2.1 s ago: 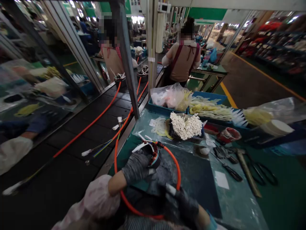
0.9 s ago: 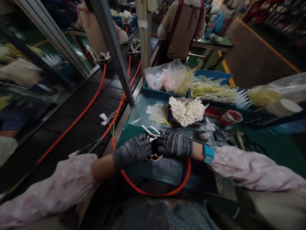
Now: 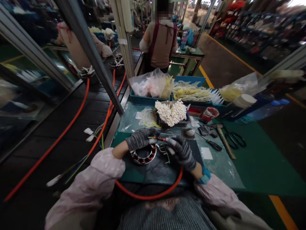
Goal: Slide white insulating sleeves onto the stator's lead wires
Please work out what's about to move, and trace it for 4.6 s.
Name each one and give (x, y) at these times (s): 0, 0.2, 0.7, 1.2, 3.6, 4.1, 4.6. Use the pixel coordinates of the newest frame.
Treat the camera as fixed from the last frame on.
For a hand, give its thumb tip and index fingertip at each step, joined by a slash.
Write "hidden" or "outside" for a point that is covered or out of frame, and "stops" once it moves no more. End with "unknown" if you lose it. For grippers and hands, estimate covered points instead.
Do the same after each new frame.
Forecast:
curved green circuit board: (164, 152) (164, 153) (170, 146) (152, 145) hidden (161, 140) (139, 158)
left hand: (155, 140)/(158, 136) (156, 140)/(159, 136) (164, 152)/(163, 145) (137, 119)/(138, 119) (142, 156)/(146, 155) (146, 166)/(148, 158) (125, 159)/(126, 150)
right hand: (169, 151)/(165, 142) (167, 165)/(161, 157) (167, 149)/(167, 146) (150, 151)/(149, 148) unknown

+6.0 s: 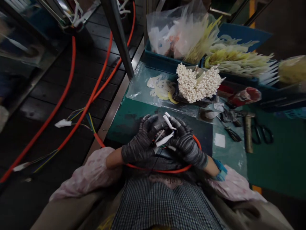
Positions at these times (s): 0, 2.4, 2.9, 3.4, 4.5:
stator with orange cable: (163, 136) (158, 118) stops
white cable tie: hidden hidden hidden (170, 136) (165, 129)
curved green circuit board: hidden (156, 123) (164, 125) (164, 125) hidden
left hand: (159, 145)/(168, 124) (149, 131)/(160, 126) (159, 131)/(161, 128) (162, 131)/(161, 127) (165, 130)/(163, 128)
right hand: (164, 141)/(163, 123) (212, 93)/(215, 91) (234, 116)/(239, 111) (181, 143)/(177, 140) (168, 122)/(166, 120)

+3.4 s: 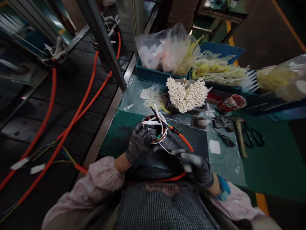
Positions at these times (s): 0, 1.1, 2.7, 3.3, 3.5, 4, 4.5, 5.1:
white cable tie: (164, 148) (160, 141) hidden (167, 125) (164, 122) stops
white cable tie: hidden hidden hidden hidden hidden (166, 143) (157, 154) (153, 145)
curved green circuit board: (158, 136) hidden (152, 138) (157, 136) (157, 134) (157, 136) (158, 136) (159, 126)
left hand: (157, 142)/(155, 139) (159, 142)/(158, 140) (133, 136)/(143, 139) (146, 138)/(145, 136) (147, 142)/(145, 138) (148, 145)/(148, 139) (150, 146)/(149, 143) (149, 145)/(151, 140)
right hand: (176, 156)/(172, 152) (162, 133)/(160, 132) (152, 123)/(147, 113) (168, 98)/(169, 93) (168, 97)/(167, 95) (182, 133)/(181, 132) (167, 169)/(159, 165) (154, 134)/(149, 133)

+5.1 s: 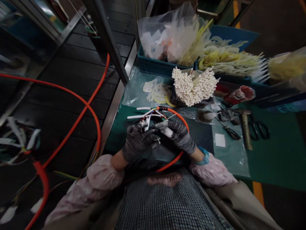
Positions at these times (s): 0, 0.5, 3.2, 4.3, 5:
stator with orange cable: (154, 126) (154, 126) (154, 125) (155, 147) (170, 139)
white cable tie: (171, 116) (170, 117) (169, 115) (178, 152) (187, 142)
white cable tie: (158, 140) (159, 140) (152, 142) (166, 168) (175, 162)
small white glue bottle: (209, 116) (209, 116) (209, 115) (171, 157) (189, 150)
curved green circuit board: (164, 120) (164, 121) (160, 130) hidden hidden
left hand: (154, 140)/(156, 135) (154, 140)/(155, 134) (156, 118)/(155, 114) (156, 146)/(166, 131) (181, 134)/(181, 125)
right hand: (160, 129)/(154, 128) (159, 136)/(155, 133) (210, 112)/(213, 114) (166, 159)/(161, 154) (184, 150)/(179, 147)

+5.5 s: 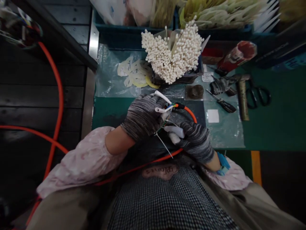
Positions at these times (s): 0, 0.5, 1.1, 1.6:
stator with orange cable: (155, 123) (156, 119) (155, 116) (150, 114)
white cable tie: (173, 123) (180, 113) (179, 120) (172, 124)
white cable tie: (165, 146) (167, 144) (165, 142) (148, 141)
small white glue bottle: (175, 131) (179, 121) (201, 113) (198, 88)
curved green circuit board: hidden (158, 128) (161, 124) (153, 123)
left hand: (167, 110)/(164, 107) (168, 106)/(165, 103) (168, 108)/(162, 99) (142, 111)/(147, 96)
right hand: (170, 132)/(166, 127) (174, 121)/(172, 115) (200, 113)/(197, 108) (205, 97)/(210, 85)

